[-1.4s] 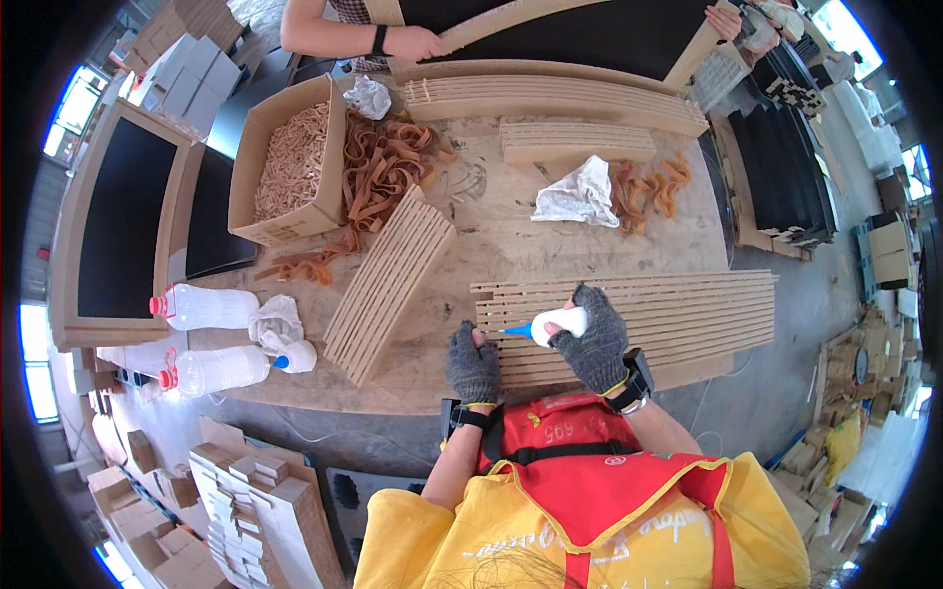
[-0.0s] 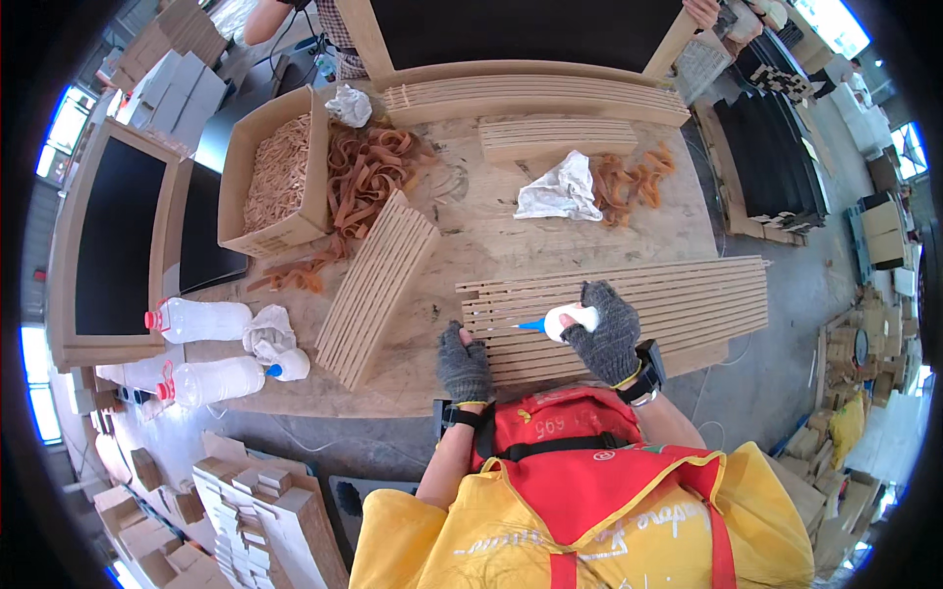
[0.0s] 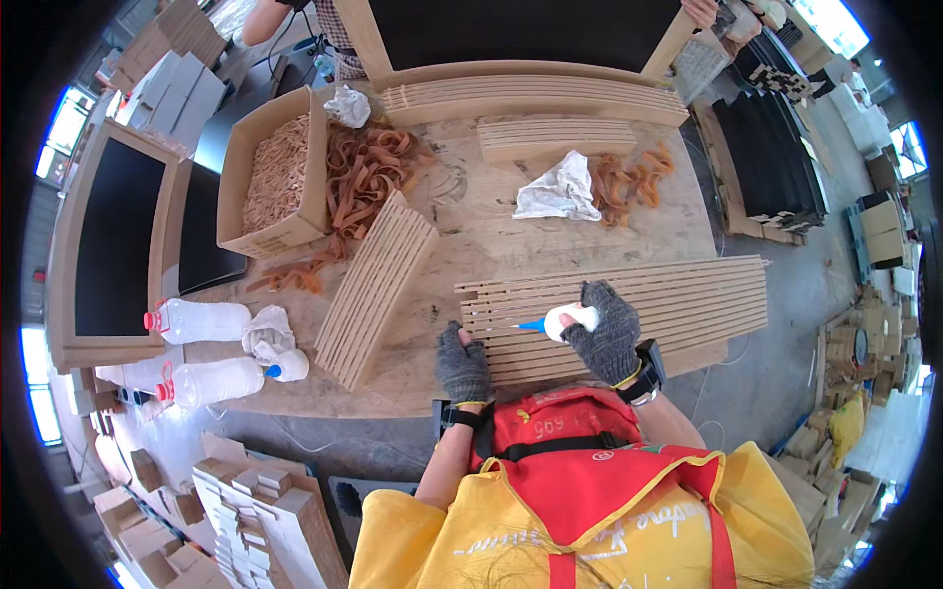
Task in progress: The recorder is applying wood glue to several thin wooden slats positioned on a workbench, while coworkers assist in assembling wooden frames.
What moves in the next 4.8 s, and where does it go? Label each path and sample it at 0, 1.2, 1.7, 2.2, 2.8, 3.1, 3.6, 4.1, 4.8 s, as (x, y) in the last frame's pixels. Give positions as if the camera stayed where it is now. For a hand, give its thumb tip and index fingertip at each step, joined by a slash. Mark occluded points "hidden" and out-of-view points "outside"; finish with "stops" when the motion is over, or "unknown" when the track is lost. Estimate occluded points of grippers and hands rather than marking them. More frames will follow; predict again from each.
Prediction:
white glue bottle with blue nozzle: (567, 321) (661, 303) (695, 299) (728, 294) (749, 288) (760, 287) (777, 283) stops
left hand: (465, 331)/(457, 327) (444, 326)/(425, 320) (570, 297)/(559, 276) (630, 279)/(624, 261) (626, 281)/(620, 265) (621, 282)/(619, 264) stops
right hand: (563, 319)/(581, 296) (659, 299)/(674, 280) (694, 294)/(706, 276) (727, 290)/(738, 274) (749, 285)/(757, 271) (760, 284)/(768, 268) (778, 279)/(786, 267) stops

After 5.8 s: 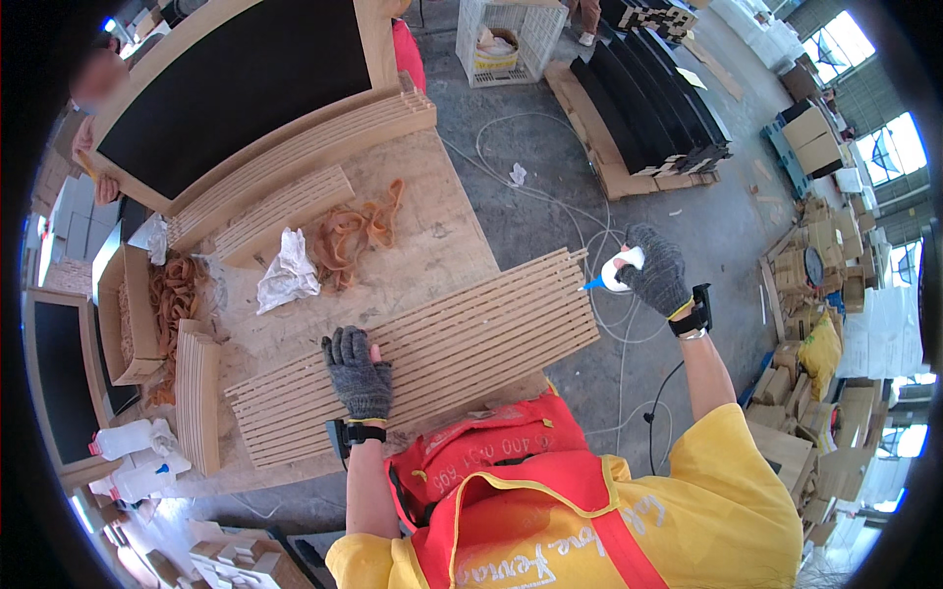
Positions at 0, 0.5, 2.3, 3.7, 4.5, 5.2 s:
white glue bottle with blue nozzle: (620, 271) (587, 284) (338, 412) (270, 423) (273, 419) (280, 416)
left hand: (374, 349)/(360, 332) (383, 348)/(370, 332) (263, 421)/(264, 415) stops
right hand: (618, 265)/(629, 245) (586, 295)/(581, 262) (347, 405)/(350, 397) (268, 416)/(271, 398) (272, 416)/(273, 397) (278, 410)/(283, 396)

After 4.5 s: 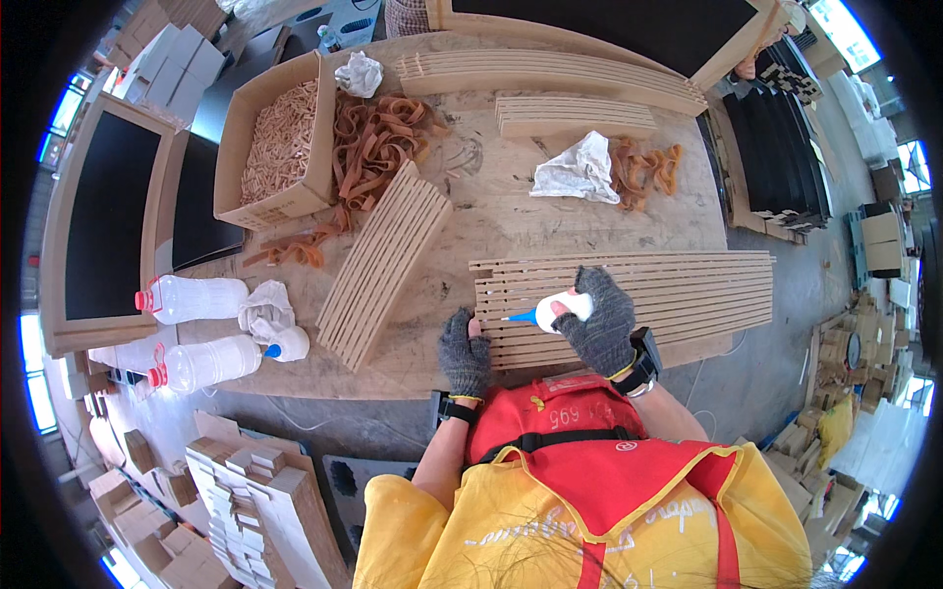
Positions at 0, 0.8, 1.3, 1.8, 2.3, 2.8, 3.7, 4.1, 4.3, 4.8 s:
white glue bottle with blue nozzle: (560, 311) (568, 309) (587, 315) (623, 307) (659, 298) (716, 294) (772, 288) (779, 290) stops
left hand: (472, 321)/(468, 315) (471, 320)/(465, 313) (469, 325)/(464, 317) (446, 320)/(445, 309) (455, 315)/(440, 305) (409, 330)/(395, 322) (597, 311)/(594, 285) (608, 310)/(606, 286) stops
right hand: (557, 307)/(576, 286) (566, 302)/(585, 288) (582, 308)/(601, 294) (603, 298)/(621, 273) (656, 290)/(668, 276) (716, 287)/(723, 272) (773, 281)/(781, 277) (780, 282)/(787, 277) stops

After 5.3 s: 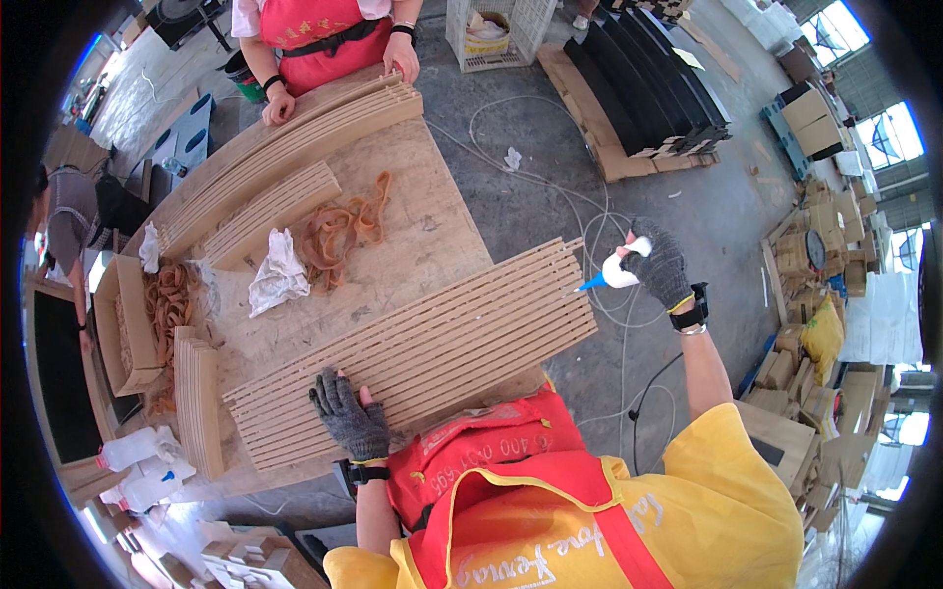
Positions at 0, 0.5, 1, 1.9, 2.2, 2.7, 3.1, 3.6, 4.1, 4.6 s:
white glue bottle with blue nozzle: (623, 267) (628, 267) (580, 302) (491, 363) (392, 387) (398, 385) (504, 354) (465, 358) (466, 354) (496, 334)
left hand: (361, 390)/(341, 372) (361, 389)/(340, 372) (363, 389)/(341, 371) (290, 443)/(275, 433) (292, 443)/(271, 434) (308, 427)/(291, 411) stops
right hand: (619, 256)/(631, 241) (624, 255)/(636, 240) (580, 306)/(572, 281) (505, 340)/(516, 335) (390, 366)/(406, 363) (401, 370)/(416, 367) (512, 336)/(528, 339) (467, 342)/(484, 337) (463, 342)/(482, 332) (494, 323)/(506, 307)

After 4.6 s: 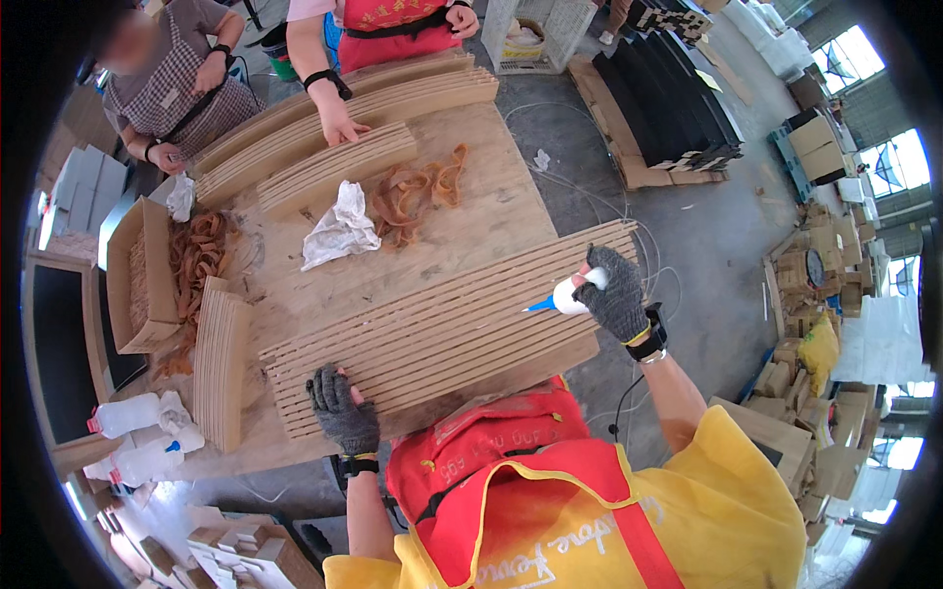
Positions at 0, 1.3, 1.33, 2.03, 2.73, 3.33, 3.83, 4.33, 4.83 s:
white glue bottle with blue nozzle: (576, 293) (635, 299) (617, 302) (343, 382) (315, 397) (301, 409) (353, 383) (309, 411) (363, 379)
left hand: (352, 389)/(340, 369) (354, 396)/(339, 379) (346, 401)/(329, 384) (302, 402)/(306, 397) stops
right hand: (574, 283)/(587, 268) (645, 282)/(639, 277) (632, 282)/(624, 278) (340, 362)/(353, 359) (313, 398)/(319, 376) (303, 411)/(297, 393) (348, 376)/(363, 363) (312, 416)/(302, 394) (353, 369)/(376, 353)

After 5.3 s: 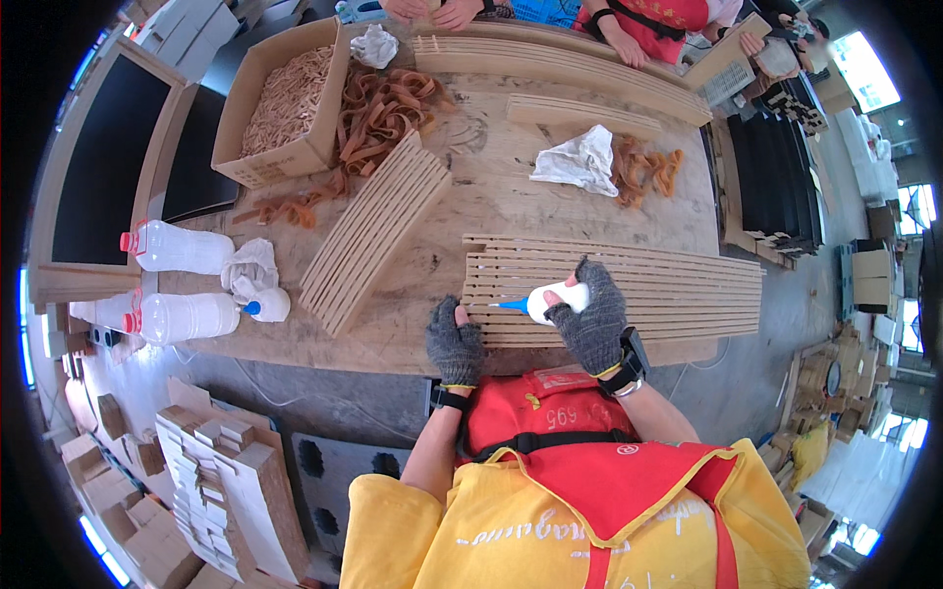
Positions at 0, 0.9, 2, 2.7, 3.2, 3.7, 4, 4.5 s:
white glue bottle with blue nozzle: (554, 302) (605, 307) (699, 310) (744, 307) (764, 307) (776, 309) stops
left hand: (461, 308)/(454, 302) (453, 308)/(446, 302) (603, 352)/(611, 291) (594, 346)/(614, 295) stops
right hand: (548, 297)/(573, 282) (601, 300)/(622, 292) (697, 303)/(711, 296) (742, 303)/(753, 295) (763, 305)/(774, 295) (776, 305)/(786, 299) (778, 306)/(787, 299) (768, 318)/(776, 300)

